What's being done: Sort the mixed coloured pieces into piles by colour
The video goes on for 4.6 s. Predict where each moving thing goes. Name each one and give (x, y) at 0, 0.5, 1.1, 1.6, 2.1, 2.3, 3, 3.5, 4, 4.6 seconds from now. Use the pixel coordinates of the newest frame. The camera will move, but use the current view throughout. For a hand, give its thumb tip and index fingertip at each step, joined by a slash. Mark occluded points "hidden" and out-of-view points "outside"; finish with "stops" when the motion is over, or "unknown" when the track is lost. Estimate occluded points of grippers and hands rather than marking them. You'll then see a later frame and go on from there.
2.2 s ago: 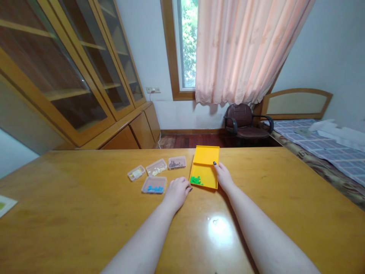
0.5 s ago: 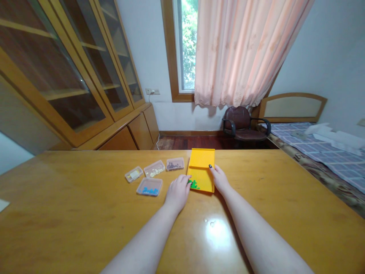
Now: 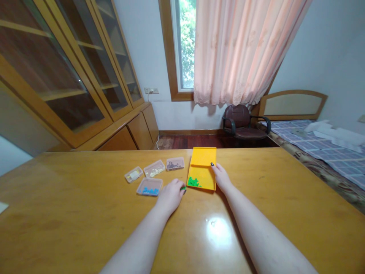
small green piece: hidden hidden hidden hidden hidden hidden (185, 195) (200, 217) stops
bunch of small green pieces: (183, 189) (183, 189) (182, 189) (181, 189) (182, 191) (184, 191) hidden hidden (191, 181) hidden
left hand: (183, 190)/(184, 189) (183, 188)/(183, 190) (183, 182)/(186, 176) (178, 187)/(179, 187) (180, 188)/(183, 187) (181, 190)/(184, 189) (184, 191)/(184, 192) (184, 192)/(185, 191) (190, 184)/(192, 177) (198, 211)/(198, 211)

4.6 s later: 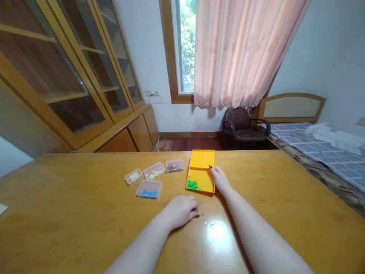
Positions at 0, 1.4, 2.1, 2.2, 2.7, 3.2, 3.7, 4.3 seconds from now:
yellow hinged box: (201, 171) (201, 172) (201, 172) (201, 172) (201, 172) (201, 172) (200, 174) (196, 177)
left hand: (198, 214)/(197, 213) (193, 199)/(194, 201) (173, 183)/(175, 181) (171, 185)/(173, 185) (178, 192)/(179, 194) (181, 186)/(183, 186) (192, 196)/(187, 171) (188, 188)/(186, 174)

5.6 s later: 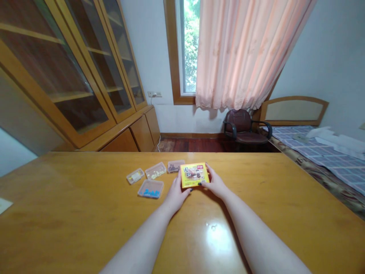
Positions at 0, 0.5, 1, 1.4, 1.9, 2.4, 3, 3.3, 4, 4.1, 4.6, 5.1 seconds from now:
yellow hinged box: (194, 176) (196, 177) (196, 176) (201, 170) (205, 169) (201, 171) (198, 175) (197, 175) (194, 180) stops
clear box of dark pieces: (175, 167) (175, 167) (175, 167) (177, 164) (180, 169) (180, 171) (177, 172) (177, 166) (192, 176) stops
clear box of blue pieces: (151, 190) (151, 190) (151, 190) (151, 190) (151, 190) (151, 190) (151, 190) (151, 190) (151, 190) (151, 190) (152, 190) (162, 186)
left hand: (190, 189)/(182, 169) (190, 189)/(185, 175) (187, 187)/(183, 173) (182, 181)/(179, 170) (184, 183)/(179, 170) (181, 179)/(176, 170) (180, 179)/(176, 171) (180, 176)/(177, 166) (189, 186)/(186, 169) (188, 184)/(186, 169) (163, 199)/(159, 177) (170, 196)/(168, 178)
right hand: (201, 183)/(204, 163) (199, 186)/(205, 167) (199, 185)/(201, 170) (206, 176)/(206, 168) (211, 173)/(210, 167) (211, 174)/(207, 168) (207, 176)/(204, 171) (206, 176)/(203, 171) (202, 183)/(202, 167) (202, 182)/(202, 168) (202, 181)/(203, 166) (203, 178)/(204, 166)

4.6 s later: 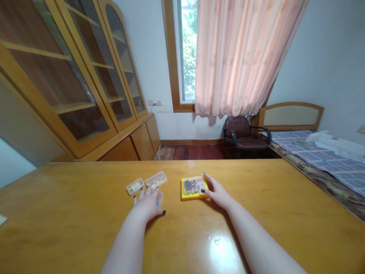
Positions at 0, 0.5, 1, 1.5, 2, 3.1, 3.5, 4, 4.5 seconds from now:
clear box of blue pieces: (152, 200) (163, 196) (191, 194) (194, 182) stops
left hand: (163, 209)/(159, 186) (171, 207)/(168, 188) (199, 207)/(193, 183) (190, 196)/(185, 174) (186, 190)/(183, 175) (186, 193)/(183, 174) stops
right hand: (203, 190)/(204, 174) (204, 187)/(205, 174) (196, 210)/(195, 183) (202, 192)/(203, 174) (202, 187)/(201, 173) (201, 191)/(202, 173) stops

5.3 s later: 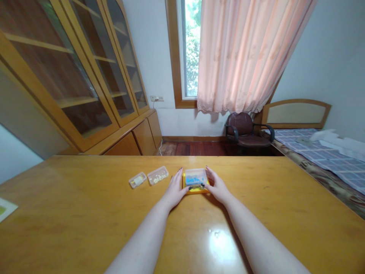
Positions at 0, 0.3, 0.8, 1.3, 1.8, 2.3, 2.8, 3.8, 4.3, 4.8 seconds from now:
clear box of cream pieces: (158, 175) (156, 174) (162, 176) (166, 177) (183, 170) (196, 174) stops
left hand: (187, 186)/(181, 169) (174, 182)/(166, 171) (172, 183)/(167, 173) (169, 184)/(163, 175) (180, 177)/(177, 167) (189, 182)/(189, 170) (190, 182)/(184, 167) unknown
right hand: (204, 183)/(206, 167) (206, 180)/(207, 167) (207, 179)/(207, 167) (202, 185)/(205, 167) (204, 183)/(202, 169) (204, 183)/(204, 167) (204, 180)/(203, 169) (203, 184)/(204, 168) (205, 181)/(207, 167) (212, 175)/(210, 166)

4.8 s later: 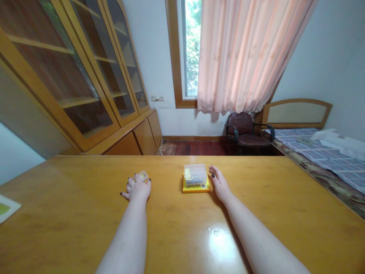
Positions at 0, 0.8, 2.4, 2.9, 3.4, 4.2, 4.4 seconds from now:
yellow hinged box: (196, 185) (196, 185) (197, 185) (195, 184) (202, 182) (256, 178) (262, 178)
clear box of dark pieces: (196, 183) (196, 183) (198, 183) (195, 182) (202, 180) (259, 178) (265, 177)
clear box of blue pieces: (196, 179) (196, 179) (197, 179) (196, 178) (203, 176) (261, 174) (267, 174)
clear box of cream pieces: (195, 172) (195, 172) (197, 172) (196, 171) (203, 170) (263, 169) (268, 169)
small clear box of pale yellow pieces: (140, 178) (192, 167) (195, 170) (195, 169) (202, 168) (263, 166) (268, 166)
left hand: (148, 178)/(138, 175) (192, 172)/(195, 163) (192, 182)/(187, 169) (173, 174)/(174, 170) (173, 174)/(175, 172) stops
right hand: (213, 174)/(211, 166) (212, 174)/(210, 167) (198, 191)/(204, 169) (201, 197)/(202, 167) (206, 192)/(208, 169) (251, 185)/(276, 179) (254, 184)/(284, 181)

